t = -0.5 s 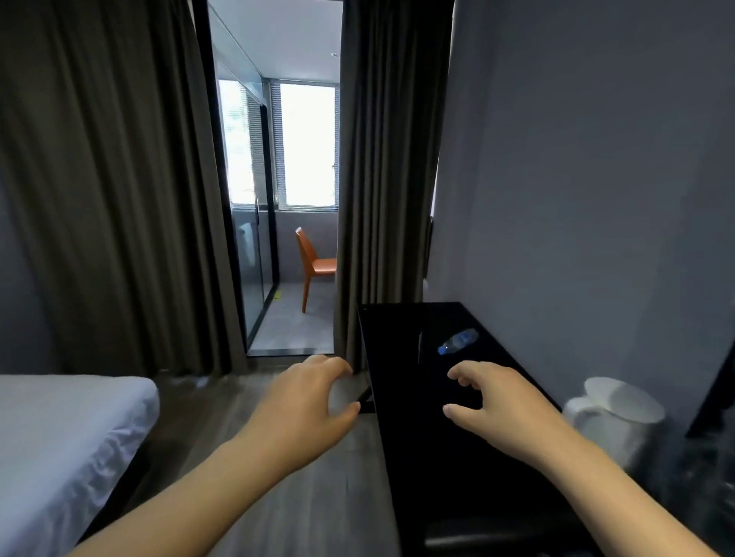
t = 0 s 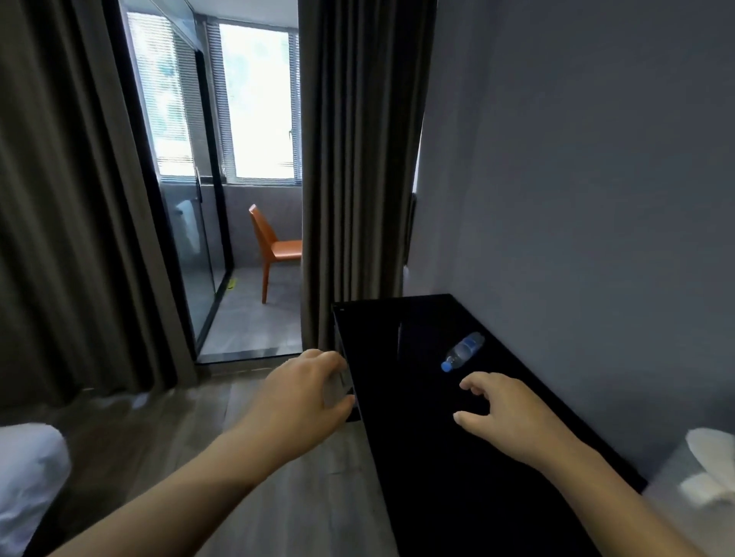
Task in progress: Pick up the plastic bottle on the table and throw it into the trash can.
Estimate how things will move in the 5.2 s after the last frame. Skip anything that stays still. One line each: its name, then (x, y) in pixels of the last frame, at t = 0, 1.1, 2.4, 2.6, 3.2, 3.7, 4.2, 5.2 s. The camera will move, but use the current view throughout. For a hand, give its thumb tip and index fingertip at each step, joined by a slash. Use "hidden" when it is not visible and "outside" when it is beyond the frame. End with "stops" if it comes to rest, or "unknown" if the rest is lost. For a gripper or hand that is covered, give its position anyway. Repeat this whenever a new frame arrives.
clear plastic bottle with blue label and cap: (463, 351) (463, 353) outside hidden hidden hidden hidden hidden
left hand: (361, 392)/(354, 361) (399, 303)/(400, 299) outside unknown
right hand: (453, 411)/(455, 379) (445, 338)/(468, 336) unknown

